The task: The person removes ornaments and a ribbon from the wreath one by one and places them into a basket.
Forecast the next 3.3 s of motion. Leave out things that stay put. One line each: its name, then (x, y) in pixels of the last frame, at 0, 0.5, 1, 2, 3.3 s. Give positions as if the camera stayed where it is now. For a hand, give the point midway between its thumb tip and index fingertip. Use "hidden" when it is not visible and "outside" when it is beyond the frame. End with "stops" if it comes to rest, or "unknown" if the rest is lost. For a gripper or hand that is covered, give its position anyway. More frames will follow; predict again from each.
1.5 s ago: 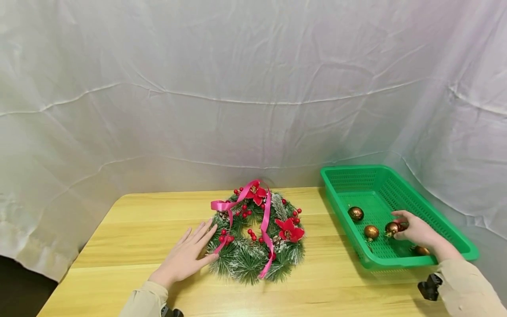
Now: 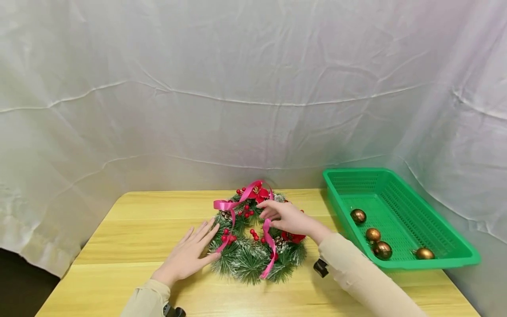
pink ribbon bow: (236, 204) (236, 205) (236, 204) (232, 219) (241, 203)
right hand: (264, 216) (260, 224) (252, 210) (227, 209) (240, 195)

